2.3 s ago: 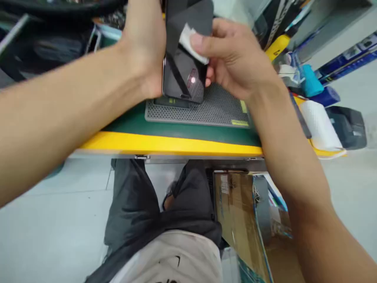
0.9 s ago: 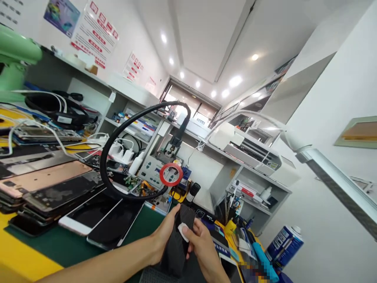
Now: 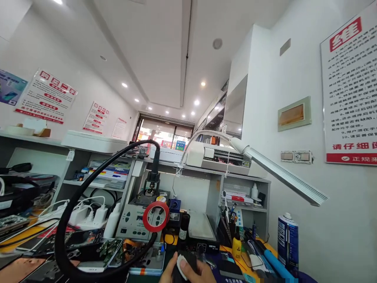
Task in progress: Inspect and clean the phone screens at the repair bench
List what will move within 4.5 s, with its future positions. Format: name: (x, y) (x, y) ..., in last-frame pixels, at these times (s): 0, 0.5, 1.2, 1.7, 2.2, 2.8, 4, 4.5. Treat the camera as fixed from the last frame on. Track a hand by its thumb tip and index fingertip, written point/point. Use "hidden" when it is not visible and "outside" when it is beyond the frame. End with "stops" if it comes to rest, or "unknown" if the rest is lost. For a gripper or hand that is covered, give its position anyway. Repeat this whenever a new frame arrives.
black smartphone: (185, 269) (182, 278) (175, 273) outside outside outside (173, 278) (175, 282)
small white wipe: (182, 267) (176, 279) outside (182, 261) (190, 253) (191, 251) outside (182, 266)
left hand: (181, 245)/(192, 246) (180, 250)/(194, 258) (167, 244)/(186, 255) (181, 252)/(198, 282) (181, 249)/(199, 280) (178, 248)/(194, 271) (171, 244)/(187, 256) (175, 249)/(189, 263)
right hand: (183, 258)/(180, 266) (177, 274)/(177, 265) outside/(176, 270) (183, 259)/(186, 268) (190, 249)/(191, 271) (191, 248)/(192, 270) outside (182, 263)/outside

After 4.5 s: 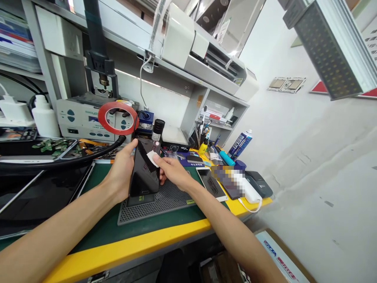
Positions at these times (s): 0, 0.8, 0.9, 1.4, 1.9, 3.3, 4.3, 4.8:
small white wipe: (153, 158) (143, 177) (143, 177) (146, 169) (149, 166) (145, 171) (145, 171) (148, 166)
right hand: (153, 156)/(159, 171) (144, 179)/(162, 172) (144, 178)/(161, 172) (146, 168)/(161, 172) (147, 166)/(161, 171) (144, 170)/(152, 173) (145, 169)/(154, 174) (148, 164)/(158, 172)

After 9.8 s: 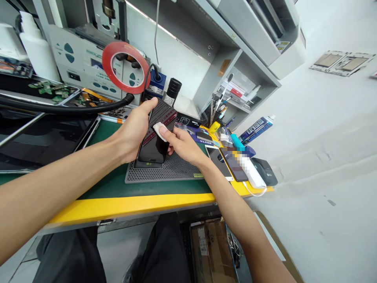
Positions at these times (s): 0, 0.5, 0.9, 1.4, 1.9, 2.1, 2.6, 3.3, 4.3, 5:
left hand: (161, 101)/(173, 116) (160, 100)/(173, 118) (160, 99)/(173, 117) (161, 100)/(174, 115) (161, 100)/(172, 111) (161, 101)/(172, 112) (161, 100)/(175, 113) (160, 99)/(175, 115) (160, 100)/(176, 124) (160, 101)/(175, 124)

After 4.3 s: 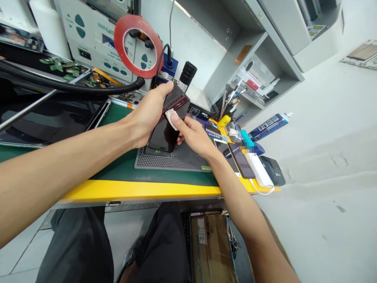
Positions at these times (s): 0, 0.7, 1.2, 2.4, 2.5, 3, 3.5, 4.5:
black smartphone: (168, 119) (169, 118) (169, 117) (173, 121) (174, 122) (181, 128) (182, 138) (179, 130)
small white wipe: (171, 118) (172, 118) (172, 118) (171, 124) (171, 122) (186, 110) (189, 105) (186, 108)
left hand: (175, 84)/(189, 112) (175, 85)/(188, 112) (175, 85)/(192, 112) (174, 88)/(194, 104) (175, 90)/(194, 106) (182, 98)/(196, 116) (187, 109)/(195, 134) (181, 94)/(196, 127)
right hand: (171, 115)/(172, 129) (171, 115)/(174, 129) (171, 115)/(174, 130) (172, 122)/(179, 128) (174, 122)/(178, 124) (190, 105)/(183, 120) (193, 103)/(191, 122) (188, 102)/(183, 121)

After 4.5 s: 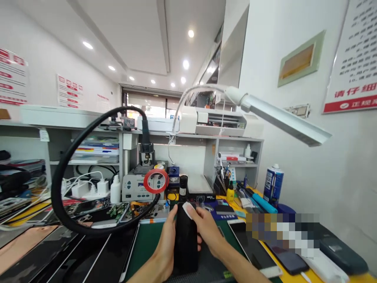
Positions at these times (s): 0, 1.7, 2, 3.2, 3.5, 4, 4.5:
black smartphone: (186, 234) (190, 238) (191, 238) (177, 222) (174, 218) (169, 215) (172, 214)
small white wipe: (187, 209) (186, 206) (187, 204) (182, 213) (180, 219) (178, 231) (172, 240)
left hand: (180, 205)/(198, 224) (184, 209)/(184, 205) (186, 209)/(194, 208) unknown
right hand: (186, 206)/(190, 219) (186, 204)/(187, 215) (190, 202)/(193, 217) (184, 212)/(185, 221) (180, 218)/(185, 241) (175, 228)/(181, 245) (167, 239)/(180, 252)

